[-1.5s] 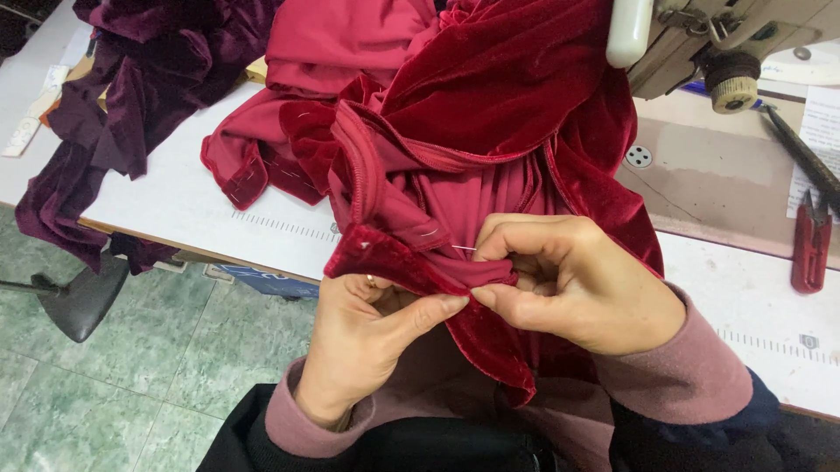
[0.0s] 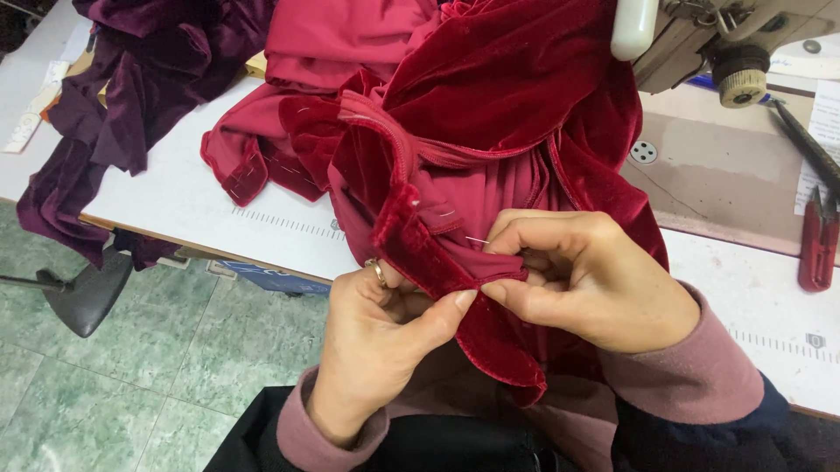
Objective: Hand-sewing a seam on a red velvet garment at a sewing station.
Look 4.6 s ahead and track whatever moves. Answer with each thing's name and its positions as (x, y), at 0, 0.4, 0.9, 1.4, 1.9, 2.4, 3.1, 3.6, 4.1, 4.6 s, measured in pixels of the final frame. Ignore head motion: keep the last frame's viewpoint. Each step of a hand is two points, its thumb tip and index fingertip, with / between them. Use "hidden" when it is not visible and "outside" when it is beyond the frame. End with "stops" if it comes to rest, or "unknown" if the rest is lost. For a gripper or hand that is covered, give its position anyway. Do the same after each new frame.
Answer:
threaded sewing needle: (478, 240) (491, 204) (551, 220) (517, 259) (485, 296) (481, 284) (498, 275) (464, 308) (478, 291) (475, 292)
left hand: (471, 301)/(466, 284) (458, 292)/(455, 284) (448, 286)/(445, 279) (459, 288)/(428, 250) (464, 289)/(430, 259) (464, 290)/(429, 268) (456, 290)/(416, 250) (451, 282)/(414, 258) (447, 282)/(417, 252) (448, 287)/(408, 254)
right hand: (485, 287)/(485, 292) (506, 277)/(474, 232) (560, 272)/(512, 234) (566, 301)/(562, 289) (496, 309)/(496, 309) (487, 296)/(489, 308) (500, 307)/(502, 309) (467, 341)/(471, 343) (495, 317)/(489, 313) (494, 312)/(485, 314)

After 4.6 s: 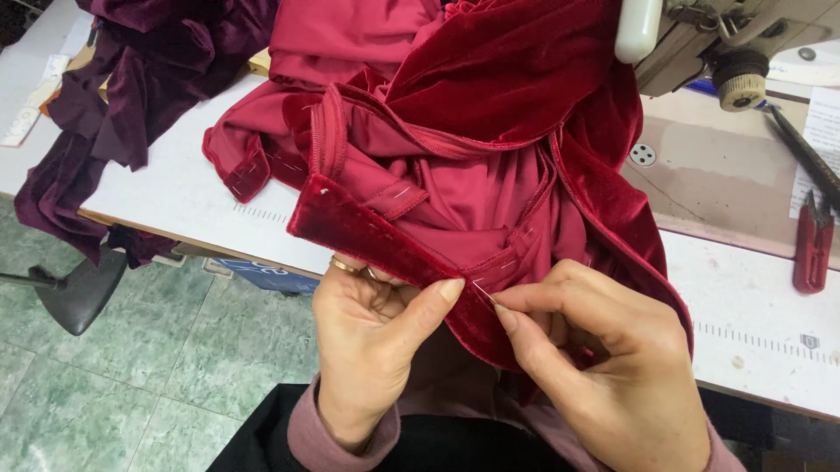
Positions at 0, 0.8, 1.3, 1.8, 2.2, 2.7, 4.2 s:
left hand: (456, 286)/(416, 253) (462, 285)/(422, 263) (462, 286)/(418, 264) (462, 286)/(421, 266) (461, 286)/(428, 250) (466, 292)/(435, 242) (467, 297)/(435, 255)

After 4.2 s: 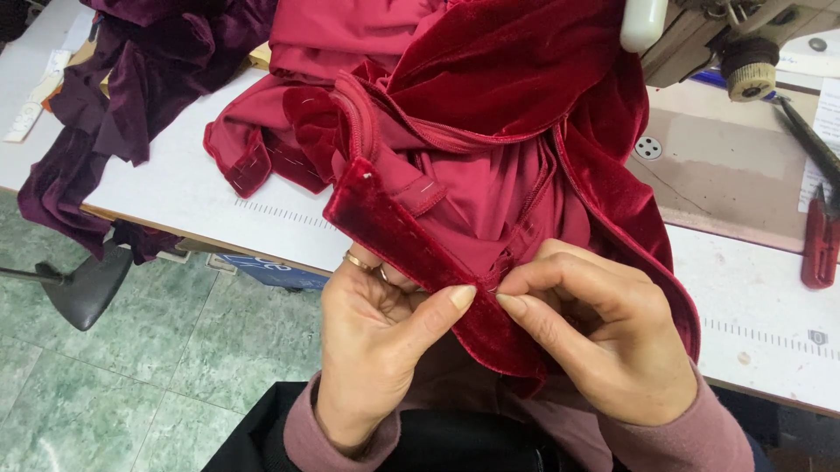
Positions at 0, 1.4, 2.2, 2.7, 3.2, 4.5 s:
threaded sewing needle: (491, 290) hidden hidden (507, 251) hidden (464, 251)
left hand: (469, 291)/(436, 249) (470, 288)/(412, 268) (423, 272)/(366, 208) (432, 278)/(378, 211) (432, 281)/(377, 211) (454, 298)/(452, 281)
right hand: (501, 301)/(502, 304) (468, 278)/(462, 286) unknown

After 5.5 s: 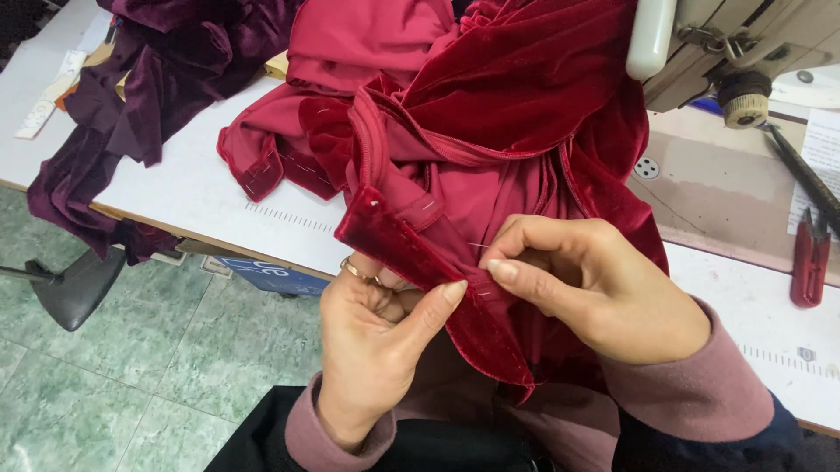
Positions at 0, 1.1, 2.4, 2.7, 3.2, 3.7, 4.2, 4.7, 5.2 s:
threaded sewing needle: (479, 245) (513, 208) (497, 289) (484, 304) stops
left hand: (459, 290)/(425, 280) (455, 293)/(427, 266) (459, 292)/(437, 272) (457, 295)/(428, 262) (458, 297)/(428, 261) (459, 297)/(426, 259) (460, 298)/(431, 267) (460, 296)/(433, 263) (461, 298)/(437, 274)
right hand: (492, 272)/(489, 292) (521, 263)/(497, 242) (509, 335)/(497, 308) (515, 331)/(494, 310) (516, 337)/(498, 308) (511, 328)/(492, 308) (506, 323)/(490, 311) (509, 330)/(491, 315) (506, 324)/(490, 318)

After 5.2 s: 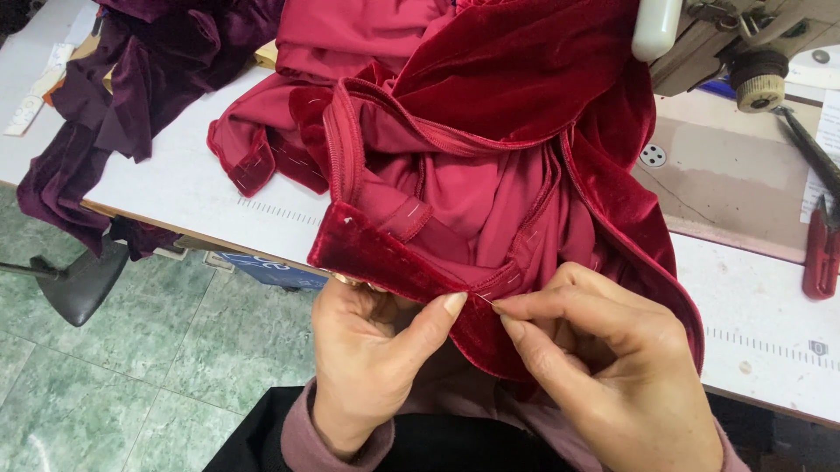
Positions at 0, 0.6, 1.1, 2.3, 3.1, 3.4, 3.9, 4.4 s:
threaded sewing needle: (484, 300) (487, 305) (488, 304) (488, 305) (490, 306) (493, 305) (454, 291) hidden
left hand: (458, 296)/(433, 271) (461, 297)/(448, 277) (466, 299)/(461, 282) (467, 301)/(461, 286) (465, 300)/(461, 285) (460, 299)/(452, 280) (464, 296)/(433, 269) (467, 291)/(422, 254)
right hand: (506, 323)/(489, 316) (502, 324)/(496, 329) (505, 320)/(497, 323) (509, 320)/(497, 320) (508, 315)/(508, 321) (517, 311)/(517, 321) (493, 303)/(500, 310) (480, 289)/(476, 294)

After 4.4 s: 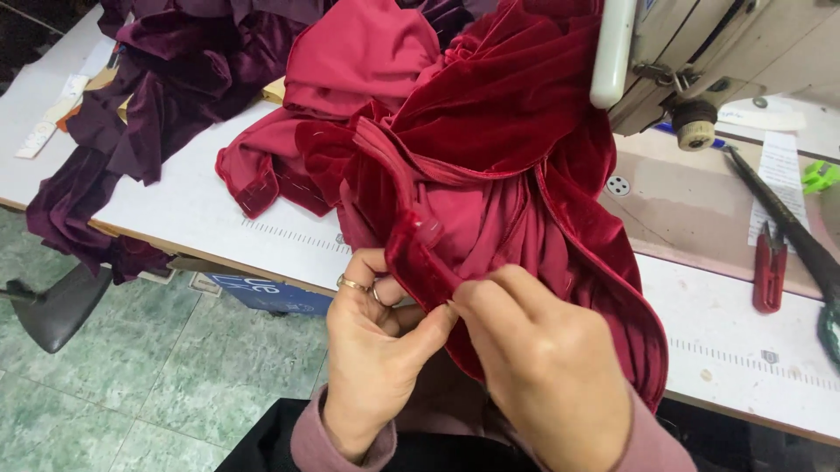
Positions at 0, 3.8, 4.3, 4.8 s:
threaded sewing needle: hidden hidden (558, 254) (529, 253)
left hand: (456, 303)/(417, 271) (407, 296)/(378, 237) (414, 290)/(380, 268) (419, 291)/(382, 272)

